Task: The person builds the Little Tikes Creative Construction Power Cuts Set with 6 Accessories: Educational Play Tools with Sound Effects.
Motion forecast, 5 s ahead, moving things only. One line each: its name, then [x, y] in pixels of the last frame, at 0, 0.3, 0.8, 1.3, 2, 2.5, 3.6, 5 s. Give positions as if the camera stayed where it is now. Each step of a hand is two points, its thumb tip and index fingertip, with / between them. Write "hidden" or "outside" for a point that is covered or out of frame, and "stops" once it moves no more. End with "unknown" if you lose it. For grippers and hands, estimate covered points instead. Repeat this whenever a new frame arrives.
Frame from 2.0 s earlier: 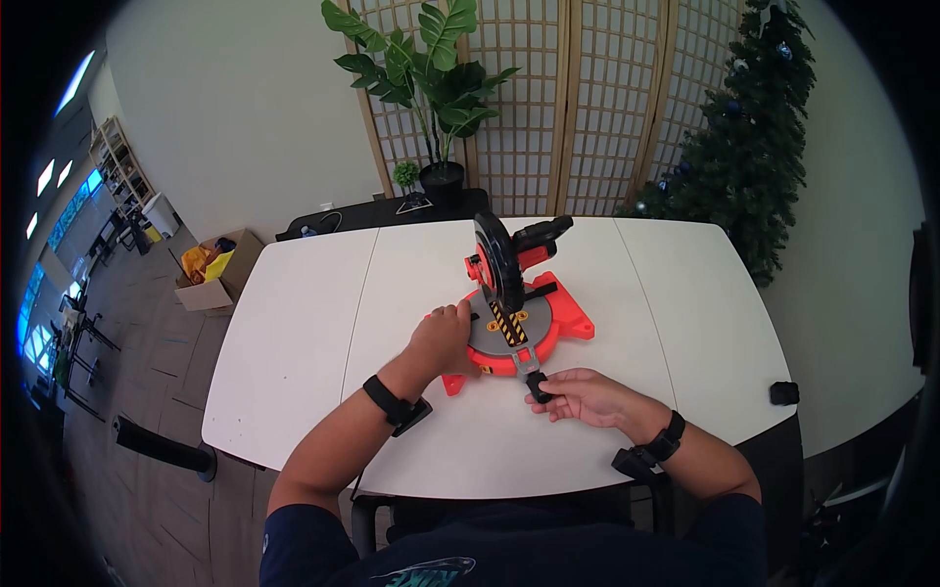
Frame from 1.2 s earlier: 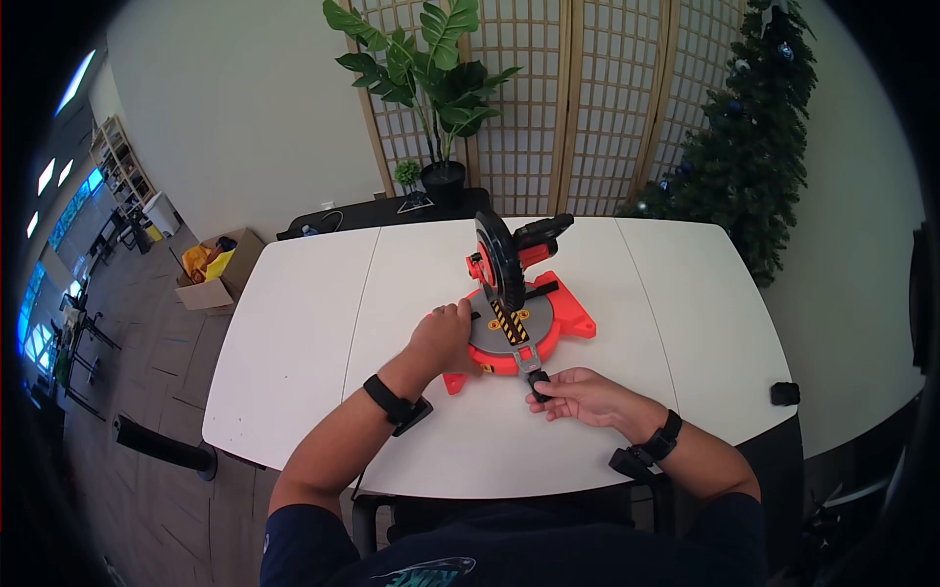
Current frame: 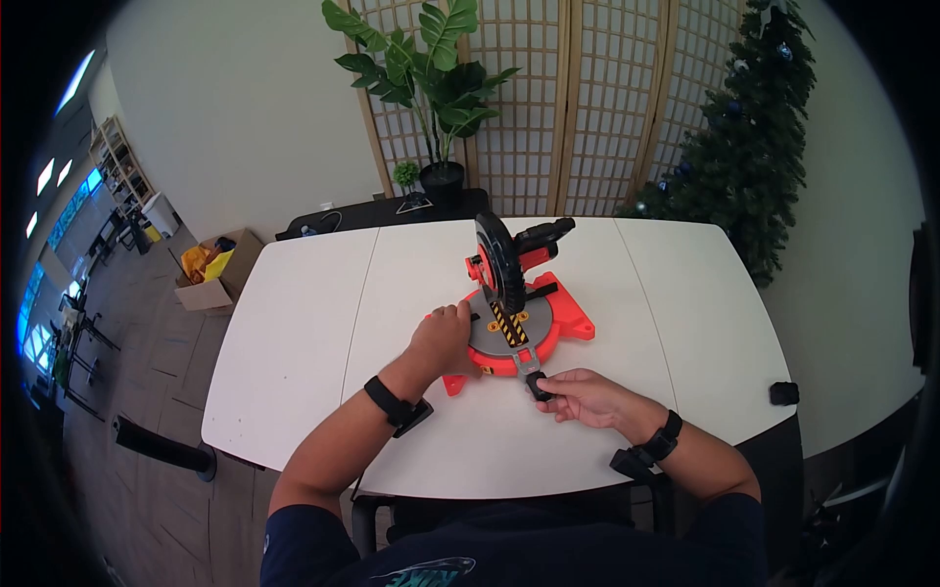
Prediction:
right hand: [542, 375]/[534, 388] [536, 377]/[528, 390] [539, 377]/[532, 389] [543, 376]/[534, 387] [540, 373]/[531, 386] [547, 364]/[531, 382] [547, 371]/[538, 386] [569, 339]/[570, 297]

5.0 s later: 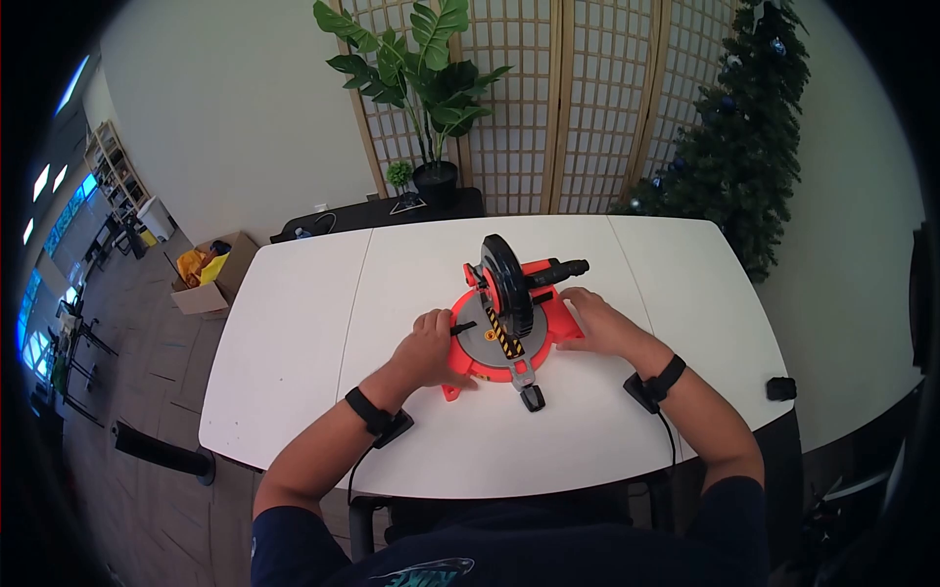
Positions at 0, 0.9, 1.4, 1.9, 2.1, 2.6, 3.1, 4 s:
orange and black toy miter saw: [504, 318] [507, 325] [509, 334] stops
small black knob: [533, 398] [517, 412] [514, 423] stops
black plastic tray: [780, 389] [780, 389] [780, 389] [780, 389] [780, 389] [780, 389] [780, 386] [761, 316]
left hand: [469, 385]/[447, 312] [455, 377]/[452, 311] [457, 384]/[454, 315] [456, 384]/[448, 310] [435, 366]/[414, 296] [307, 367]/[292, 338] [271, 395]/[255, 374] [260, 370]/[247, 350]
right hand: [562, 337]/[562, 296] [559, 358]/[536, 302] [562, 369]/[540, 312] [561, 378]/[547, 318] [595, 345]/[594, 300] [728, 334]/[733, 330] [791, 397]/[788, 367] [756, 335]/[766, 307]

